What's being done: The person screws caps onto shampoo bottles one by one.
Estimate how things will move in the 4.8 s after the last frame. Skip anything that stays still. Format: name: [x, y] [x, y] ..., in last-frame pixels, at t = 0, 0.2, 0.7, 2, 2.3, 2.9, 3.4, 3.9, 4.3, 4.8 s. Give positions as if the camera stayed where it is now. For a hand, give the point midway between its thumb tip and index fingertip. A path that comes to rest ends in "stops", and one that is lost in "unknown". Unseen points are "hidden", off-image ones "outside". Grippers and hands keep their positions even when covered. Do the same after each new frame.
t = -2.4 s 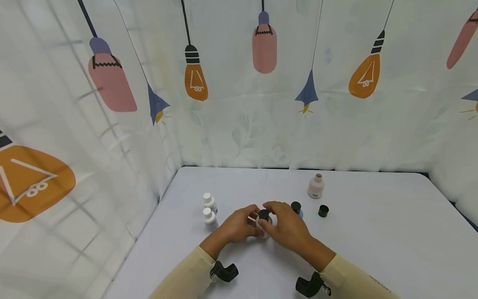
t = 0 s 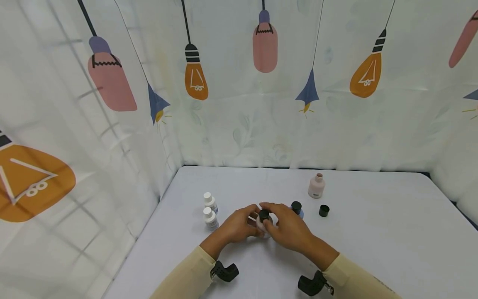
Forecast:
pink shampoo bottle: [263, 226] [263, 225] [263, 226] [263, 222] [260, 215] [253, 209] [252, 208] [256, 210] stops
black bottle cap: [264, 214] [264, 214] [263, 214] [264, 212] [259, 204] [251, 198] stops
left hand: [257, 228] [257, 229] [257, 229] [257, 223] [253, 216] [245, 209] [243, 206] [253, 199] [273, 191] [288, 184]
right hand: [255, 216] [255, 218] [256, 215] [256, 214] [259, 212] [266, 211] [276, 208] [293, 203] [307, 203] [320, 203]

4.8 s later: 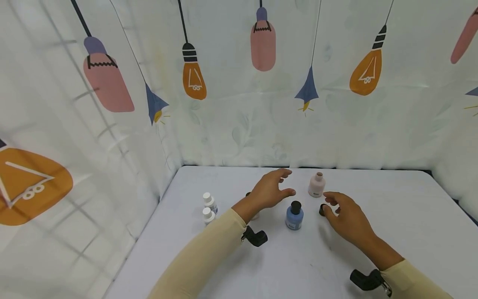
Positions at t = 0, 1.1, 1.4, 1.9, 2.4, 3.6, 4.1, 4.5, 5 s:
left hand: [288, 183] [303, 180] [306, 181] [309, 183] [310, 183] [314, 182] [318, 181] [315, 183] [313, 184]

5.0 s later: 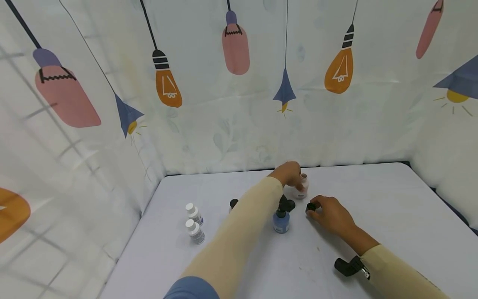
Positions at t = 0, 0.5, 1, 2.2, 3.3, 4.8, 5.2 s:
pink shampoo bottle: [302, 188] [305, 180] [298, 178] [272, 201] [272, 234] [280, 249] [280, 248]
black bottle cap: [311, 208] [314, 205] [324, 201] [321, 202] [309, 212] [294, 230] [291, 234]
left hand: [296, 184] [300, 177] [292, 176] [267, 201] [267, 238] [274, 250] [274, 250]
right hand: [304, 211] [308, 208] [316, 204] [316, 207] [306, 218] [287, 236] [283, 240]

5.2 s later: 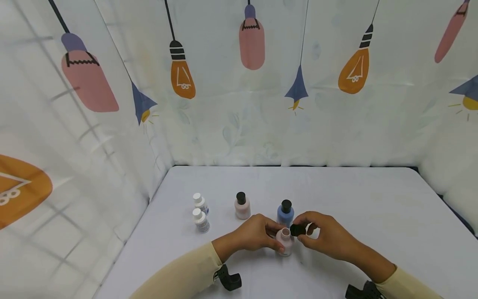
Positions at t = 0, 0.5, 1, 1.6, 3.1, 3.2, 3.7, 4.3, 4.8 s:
black bottle cap: [297, 229] [291, 229] [286, 230] stops
right hand: [289, 234] [285, 233] [278, 234] [278, 239] [281, 235] stops

